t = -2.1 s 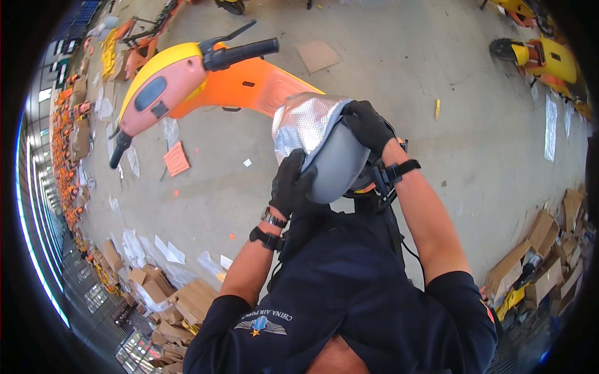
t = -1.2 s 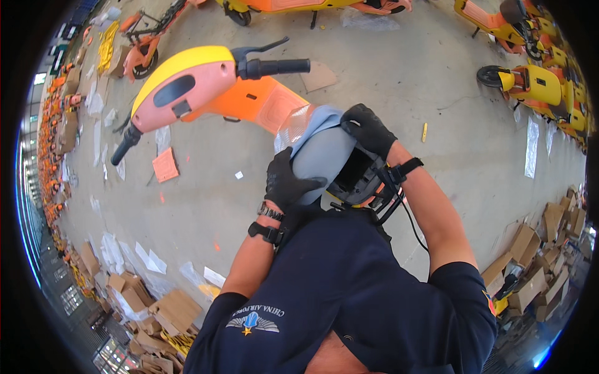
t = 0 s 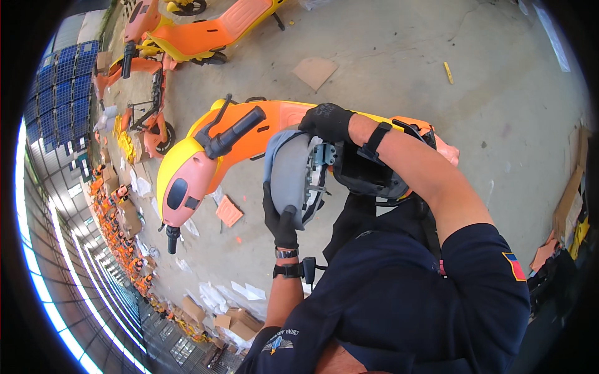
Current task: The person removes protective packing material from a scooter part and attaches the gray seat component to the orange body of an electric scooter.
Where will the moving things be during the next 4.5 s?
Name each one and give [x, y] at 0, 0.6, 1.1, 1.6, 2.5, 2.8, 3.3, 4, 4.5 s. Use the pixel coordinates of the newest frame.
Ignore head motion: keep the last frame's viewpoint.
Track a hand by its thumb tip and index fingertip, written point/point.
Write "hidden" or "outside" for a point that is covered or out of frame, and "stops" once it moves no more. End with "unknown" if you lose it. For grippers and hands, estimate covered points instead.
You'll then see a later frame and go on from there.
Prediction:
gray scooter seat: [292, 176] [298, 177] [333, 170] [379, 161] [405, 160] stops
silver foil seat cover: [276, 146] [284, 146] [314, 140] [356, 157] [372, 159] stops
pair of black work gloves: hidden hidden hidden hidden [346, 303] [364, 306] [371, 250] [222, 252] [189, 220]
left hand: [292, 211]/[269, 185] [293, 212]/[271, 190] [337, 218]/[301, 189] [405, 207]/[397, 184] [324, 305]/[332, 302] [354, 324]/[356, 316] [351, 307]/[359, 300] [208, 268]/[204, 262] [172, 224]/[168, 219]
right hand: [313, 134]/[305, 132] [317, 135]/[311, 132] [388, 127]/[366, 139] [478, 174]/[455, 171] [370, 324]/[367, 319] [359, 334]/[351, 325] [354, 243]/[359, 227] [215, 292]/[201, 273] [288, 271]/[289, 253]

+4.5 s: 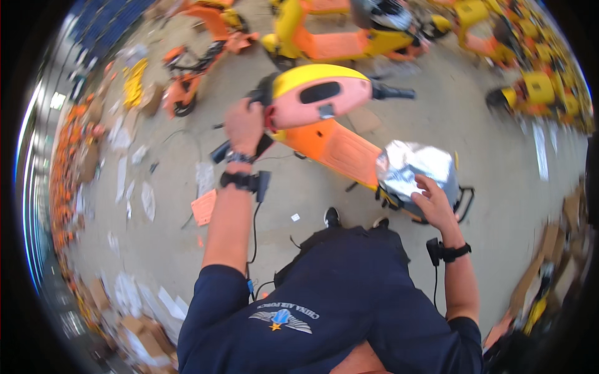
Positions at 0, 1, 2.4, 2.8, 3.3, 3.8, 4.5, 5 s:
gray scooter seat: [423, 181] [423, 181] [432, 181] [432, 182] [436, 182] [432, 184] [432, 184] [426, 182]
silver foil seat cover: [412, 168] [406, 164] [427, 174] [431, 170] [433, 173] [431, 174] [430, 175] [422, 175]
pair of black work gloves: [260, 126] [330, 174] stops
left hand: [259, 105]/[250, 100] [421, 191]/[419, 168] [439, 207]/[434, 203] [432, 209]/[435, 205] [426, 211]/[426, 210] [426, 212]/[429, 214] [427, 214]/[428, 213] [423, 211]/[425, 212]
right hand: [415, 197]/[419, 178] [450, 164]/[445, 164] [451, 195]/[445, 195] [452, 202]/[446, 206] [454, 203]/[455, 204] [450, 206]/[452, 210] [450, 210]/[453, 213] [450, 204]/[453, 209]

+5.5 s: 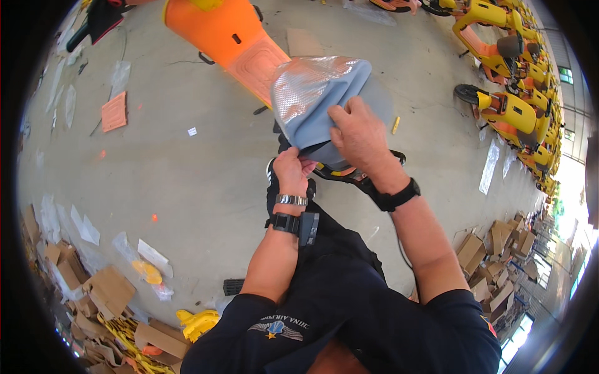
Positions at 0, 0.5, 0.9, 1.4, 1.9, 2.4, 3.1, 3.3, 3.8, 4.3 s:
gray scooter seat: [342, 117] [327, 105] [325, 94] [331, 89] [328, 90] [326, 90] [327, 92] [321, 86] [310, 88] [295, 108]
silver foil seat cover: [316, 98] [295, 88] [280, 94] [276, 118] [289, 109] [285, 106] [280, 101] [276, 95] [276, 79] [268, 92]
left hand: [297, 148]/[303, 149] [285, 136]/[290, 137] [279, 143]/[284, 141] [285, 140]/[295, 145] [308, 140]/[303, 137] [294, 132]/[292, 125] [296, 138]/[295, 138] [294, 147]/[285, 150] [291, 139]/[268, 133] [295, 152]/[267, 139]
right hand: [339, 128]/[343, 125] [313, 106]/[311, 102] [292, 140]/[285, 138] [297, 147]/[290, 146] [296, 139]/[294, 140] [297, 140]/[293, 143] [290, 141]/[285, 144] [282, 144]/[277, 143] [258, 152]/[249, 147] [310, 74]/[308, 71]

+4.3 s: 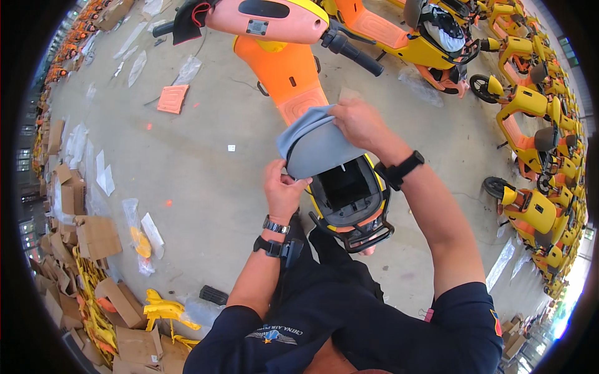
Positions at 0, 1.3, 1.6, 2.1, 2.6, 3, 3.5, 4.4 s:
gray scooter seat: [323, 148] [401, 168] [377, 184] [378, 172] [368, 168] [369, 172] [372, 176] [360, 154]
silver foil seat cover: [304, 126] [380, 140] [354, 163] [354, 149] [342, 141] [346, 147] [356, 151] [365, 122]
left hand: [309, 181]/[291, 162] [364, 169]/[353, 177] [348, 183]/[337, 194] [347, 166]/[336, 178] [337, 170]/[328, 181] [333, 171]/[323, 182] [337, 168]/[329, 181] [355, 176]/[313, 166]
right hand: [340, 123]/[339, 120] [394, 133]/[390, 134] [371, 159]/[369, 159] [393, 153]/[388, 150] [367, 149]/[364, 147] [373, 152]/[371, 153] [394, 179]/[388, 162] [366, 154]/[366, 146]

